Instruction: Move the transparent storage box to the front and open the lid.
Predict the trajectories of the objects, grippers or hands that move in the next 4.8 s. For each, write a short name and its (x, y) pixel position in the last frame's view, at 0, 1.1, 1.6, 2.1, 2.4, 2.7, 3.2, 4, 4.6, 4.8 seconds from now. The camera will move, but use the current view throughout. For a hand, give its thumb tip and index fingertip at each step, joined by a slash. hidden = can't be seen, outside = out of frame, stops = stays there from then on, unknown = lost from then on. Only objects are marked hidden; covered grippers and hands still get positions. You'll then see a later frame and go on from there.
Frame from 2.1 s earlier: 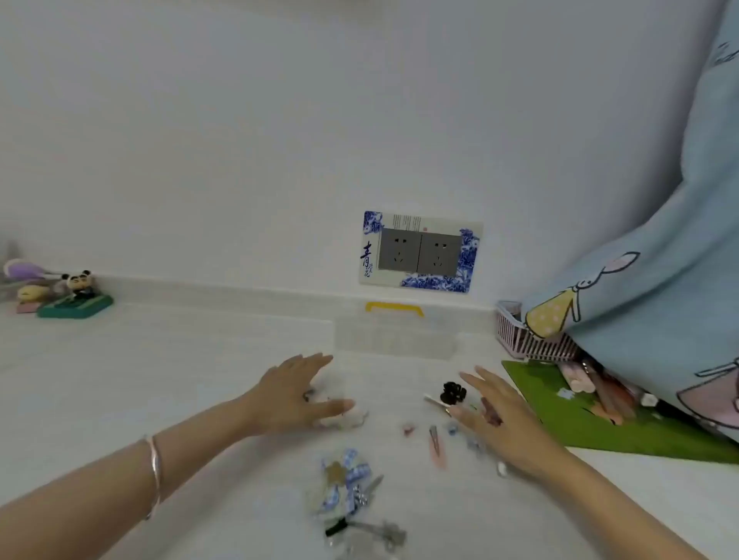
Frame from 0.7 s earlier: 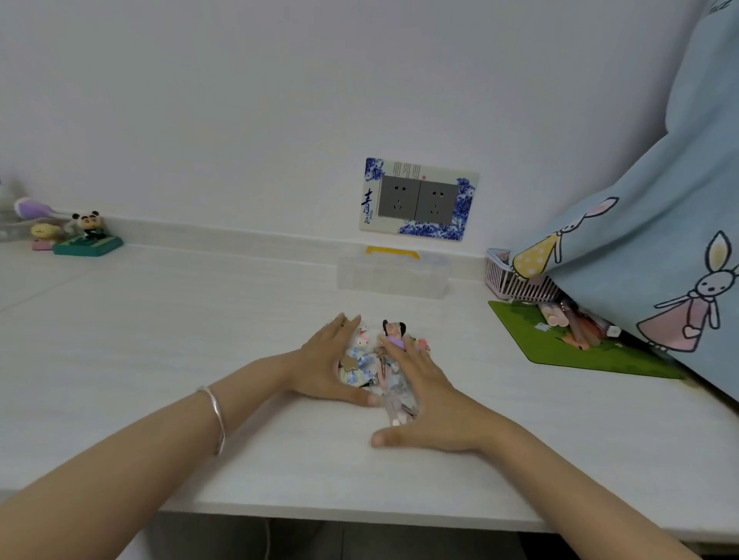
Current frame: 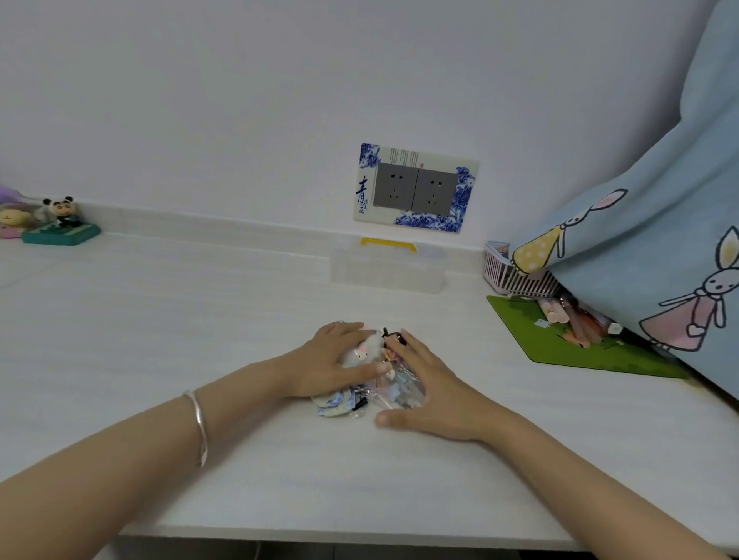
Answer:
transparent storage box with yellow handle: (387, 264) (387, 264) (375, 278) (373, 279) (372, 280) (373, 282) (373, 284) (372, 284) (364, 296) (354, 305)
pink floral bow clip: (391, 359) (407, 356) stops
white fluffy clip with pink bow: (363, 354) (357, 340) stops
lace gingham bow with star: (339, 401) (345, 373) stops
left hand: (384, 370)/(376, 328) (353, 277)/(339, 243) (345, 277)/(335, 271) (340, 289)/(315, 231) (342, 289)/(320, 247) (341, 291)/(315, 246) (335, 306)/(318, 257) (321, 228)/(311, 209) (334, 249)/(309, 239) (322, 252)/(296, 243)
right hand: (373, 421)/(378, 339) (409, 284)/(413, 262) (403, 288)/(405, 270) (404, 286)/(409, 270) (404, 288)/(409, 268) (401, 287)/(403, 267) (337, 285)/(338, 263) (420, 233)/(424, 219) (396, 273)/(396, 253) (392, 276)/(388, 258)

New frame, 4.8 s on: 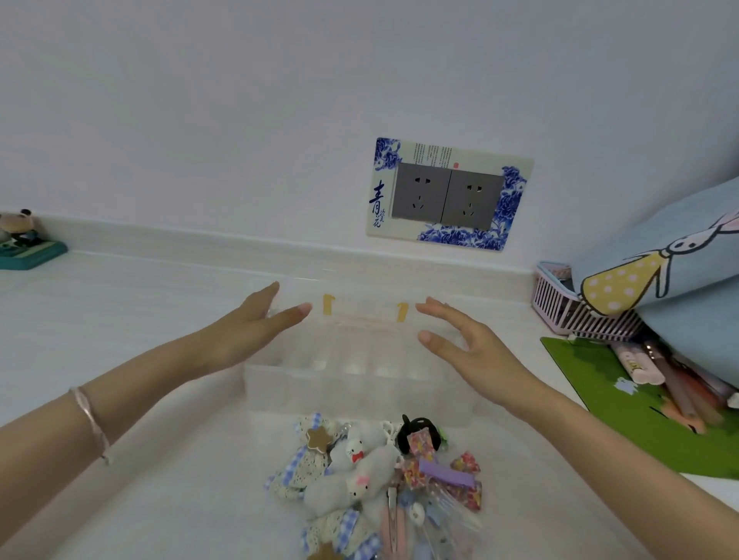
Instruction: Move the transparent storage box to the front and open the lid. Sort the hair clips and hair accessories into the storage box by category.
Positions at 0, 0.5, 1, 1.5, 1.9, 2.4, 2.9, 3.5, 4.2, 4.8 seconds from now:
pink floral bow clip: (442, 473) (442, 473) (447, 476) (488, 384) (463, 348) (448, 375) (448, 379) (449, 377) (454, 301) (471, 336)
left hand: (315, 300)/(285, 275) (372, 366)/(372, 314) (372, 368)/(374, 316) (372, 372)/(378, 320) (366, 357)/(373, 319) (367, 358)/(375, 319) (376, 385)/(387, 345) (373, 381)/(385, 343) (441, 297)/(451, 303) (434, 303)/(421, 288)
right hand: (416, 331)/(411, 301) (422, 458)/(410, 421) (436, 507)/(439, 472) (481, 406)/(463, 339) (456, 349)/(449, 336) (481, 351)/(473, 325) (440, 375)/(445, 375) (445, 363)/(442, 363) (480, 311)/(491, 309) (459, 332)/(452, 323)

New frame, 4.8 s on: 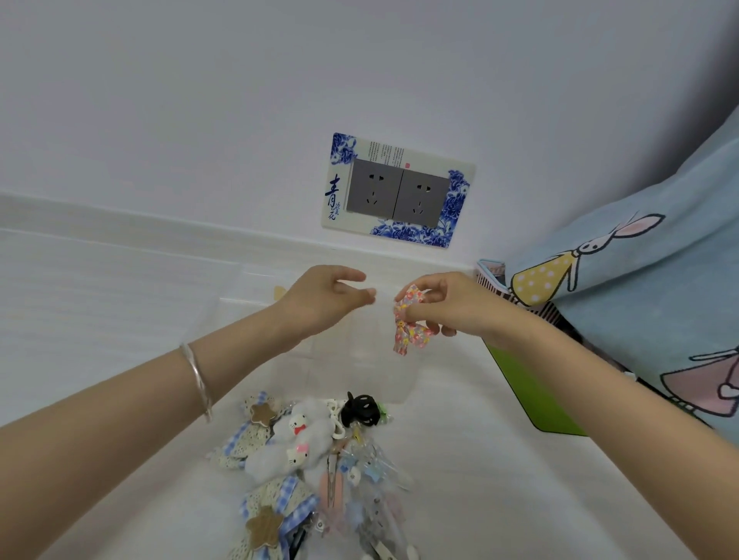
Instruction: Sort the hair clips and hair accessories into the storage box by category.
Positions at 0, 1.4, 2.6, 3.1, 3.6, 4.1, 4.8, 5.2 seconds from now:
pink floral bow clip: (411, 320) hidden (388, 362) stops
black hair claw: (360, 410) (366, 373) (364, 322) (365, 332) (358, 370) stops
clear hair clip with blue charm: (378, 472) (378, 472) (378, 472) (378, 472) (378, 472) (378, 472) (379, 396) (404, 333)
left hand: (378, 288)/(368, 276) (313, 361)/(330, 350) (349, 346)/(353, 318) (368, 321)/(351, 339) (353, 328)/(361, 326) (326, 384)/(338, 354) (310, 360)/(327, 342) (314, 356)/(329, 343)
right hand: (400, 315)/(395, 308) (370, 391)/(376, 368) (369, 297)/(359, 307) (381, 301)/(368, 318) (382, 312)/(368, 321) (376, 457)/(363, 435) (400, 400)/(394, 376) (402, 318)/(396, 318)

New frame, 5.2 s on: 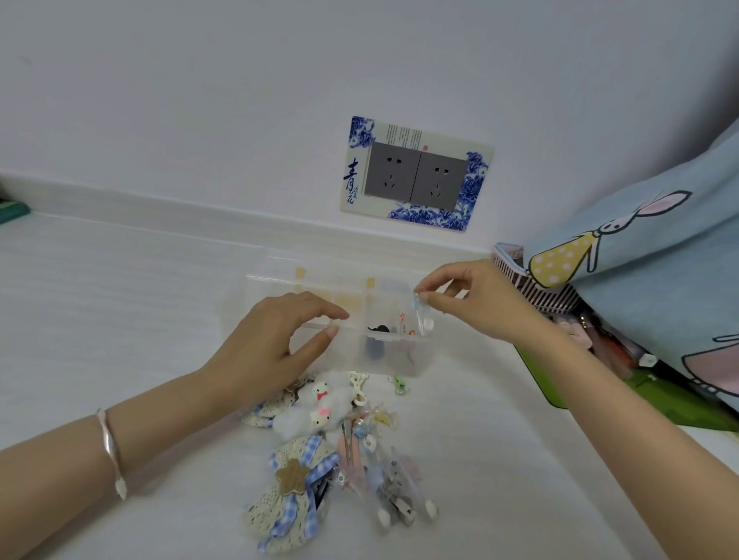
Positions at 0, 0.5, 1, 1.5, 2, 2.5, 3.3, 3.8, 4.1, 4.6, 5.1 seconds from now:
clear hair clip with blue charm: (374, 466) (374, 466) (368, 446) (384, 374) hidden hidden hidden hidden hidden hidden hidden
clear hair clip with pink charm: (417, 481) (417, 481) (417, 481) (417, 481) (417, 481) (412, 464) (414, 329) stops
small orange claw clip: hidden hidden hidden (357, 407) (357, 407) (357, 407) (357, 407) (357, 407) (354, 407) (394, 433) (394, 433)
left hand: (336, 326)/(350, 315) (337, 329)/(351, 319) (345, 345)/(358, 326) (337, 339)/(356, 326) (335, 332)/(358, 325) (331, 335)/(355, 330) (329, 330)/(354, 330) stops
right hand: (420, 294)/(414, 294) (396, 367)/(394, 368) (359, 468)/(352, 420) (387, 394)/(375, 352) (415, 309)/(422, 298) (414, 478)/(394, 451) (402, 318)/(400, 310) (370, 415)/(362, 390) (352, 409)/(346, 398) (389, 374)/(380, 364) (358, 394)/(343, 386)

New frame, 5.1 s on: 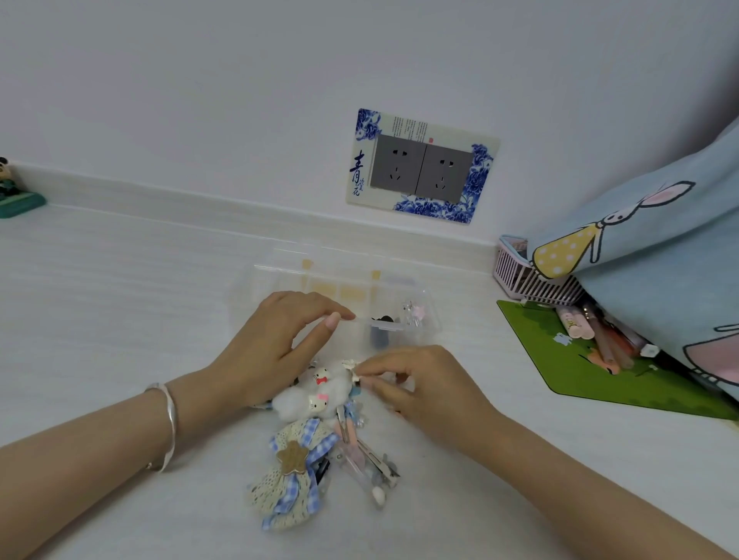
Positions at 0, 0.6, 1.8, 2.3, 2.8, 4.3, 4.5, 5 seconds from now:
clear hair clip with pink charm: (416, 315) (416, 315) (416, 315) (416, 315) (416, 315) hidden hidden (437, 285)
cream openwork hair clip: (351, 369) (379, 352) (409, 314) stops
white fluffy clip with pink bow: (315, 402) (315, 402) (315, 402) (321, 401) (394, 273) hidden hidden hidden
left hand: (338, 312)/(358, 316) (337, 314)/(357, 316) (345, 361)/(348, 347) (321, 405)/(319, 392) (364, 268)/(371, 263) (404, 297)/(420, 300) (401, 291)/(422, 291) (409, 293)/(416, 302)
right hand: (363, 376)/(349, 368) (389, 343)/(399, 351) (411, 299)/(398, 286) (338, 398)/(335, 386) (400, 254)/(400, 242) (409, 313)/(405, 301) (411, 308)/(411, 301) (429, 274)/(425, 273)

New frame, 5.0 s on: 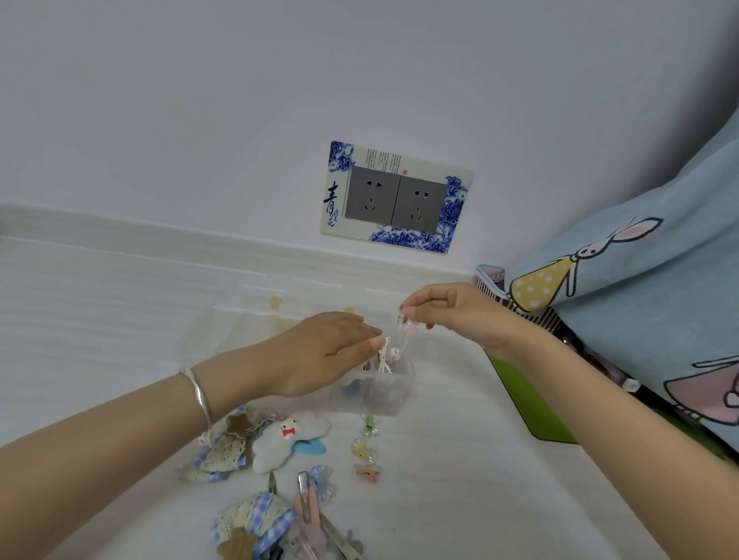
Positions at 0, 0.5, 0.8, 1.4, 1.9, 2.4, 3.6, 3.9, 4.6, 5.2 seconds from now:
clear hair clip with pink charm: (408, 331) (397, 353) (392, 361) (392, 361) (392, 361) hidden hidden hidden hidden hidden
white fluffy clip with red bow: (288, 435) (288, 435) (288, 435) (288, 435) (294, 446) (360, 323) (353, 343) (351, 353) (350, 364) (350, 373)
lace gingham bow with star: (225, 445) (225, 445) (225, 445) (225, 445) (225, 445) (225, 445) (225, 445) (225, 445) (270, 342) (327, 332)
left hand: (379, 338)/(389, 344) (384, 345)/(393, 336) (357, 334)/(377, 321) (319, 378)/(332, 370) (286, 432)/(290, 421) (313, 312)/(322, 300) (290, 346)/(304, 335) (262, 390)/(251, 393) (267, 355)/(253, 346) (285, 309)/(295, 323)
right hand: (402, 314)/(398, 312) (390, 334)/(385, 336) (386, 342)/(383, 338) (340, 410)/(332, 409) (301, 438)/(293, 396) (359, 316)/(360, 275) (345, 340)/(347, 336) (349, 319)/(342, 325) (267, 363)/(276, 303) (334, 338)/(318, 314)

